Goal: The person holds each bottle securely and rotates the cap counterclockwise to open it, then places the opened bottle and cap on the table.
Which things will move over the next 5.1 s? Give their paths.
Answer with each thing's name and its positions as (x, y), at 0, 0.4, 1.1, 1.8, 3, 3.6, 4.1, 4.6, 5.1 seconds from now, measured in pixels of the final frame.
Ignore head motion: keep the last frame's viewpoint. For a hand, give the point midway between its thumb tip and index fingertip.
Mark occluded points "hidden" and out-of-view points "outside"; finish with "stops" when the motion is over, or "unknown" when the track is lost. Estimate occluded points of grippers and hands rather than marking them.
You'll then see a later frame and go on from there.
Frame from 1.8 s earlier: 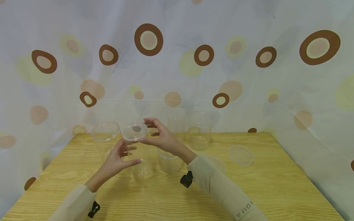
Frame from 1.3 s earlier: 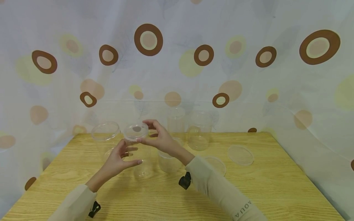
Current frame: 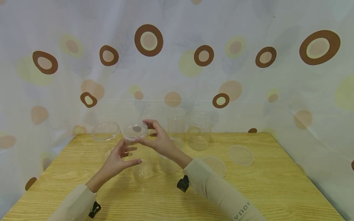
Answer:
narrow clear plastic bottle: (139, 156) (140, 158) (139, 156) (140, 158) (137, 142) (139, 136) (141, 134) stops
small clear screw cap: (135, 131) (135, 132) (135, 132) (136, 132) (157, 133) (153, 155) (147, 163) (146, 173) (149, 179)
left hand: (143, 147) (144, 149) (143, 148) (145, 151) (143, 136) (143, 131) (146, 131) (148, 134) (149, 133)
right hand: (145, 129) (146, 130) (147, 129) (146, 130) (163, 131) (156, 151) (149, 160) (146, 170) (149, 176)

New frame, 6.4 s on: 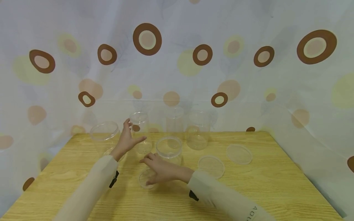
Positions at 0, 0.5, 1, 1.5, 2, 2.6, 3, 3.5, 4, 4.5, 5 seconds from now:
tall clear plastic bottle: (175, 128) (175, 128) (175, 128) (175, 128) (175, 128) (175, 128) (175, 127) (175, 127) (173, 124) (170, 119) (166, 116)
frosted clear screw cap: (175, 112) (175, 112) (175, 112) (175, 112) (175, 112) (175, 112) (175, 111) (175, 111) (174, 108) (172, 102) (168, 98)
right hand: (148, 170) (152, 152) (169, 128) (183, 111) (185, 109) (182, 111) (182, 111) (182, 112) (181, 108) (178, 103) (176, 98)

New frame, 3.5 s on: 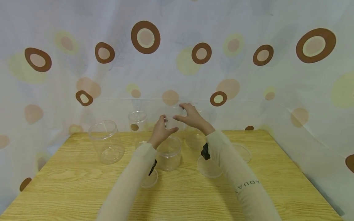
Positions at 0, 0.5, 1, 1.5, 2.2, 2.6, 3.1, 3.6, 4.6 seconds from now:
tall clear plastic bottle: (174, 126) (172, 123) (168, 119) (164, 115) (154, 120) (147, 130) (145, 141) (145, 148) (146, 154)
frosted clear screw cap: (174, 110) (173, 107) (171, 101) (167, 97) (158, 100) (149, 108) (145, 117) (143, 124) (144, 128)
left hand: (176, 120) (174, 115) (171, 111) (167, 107) (157, 111) (150, 119) (148, 128) (147, 134) (148, 139)
right hand: (181, 111) (180, 107) (177, 102) (175, 97) (166, 100) (157, 108) (153, 117) (151, 123) (152, 128)

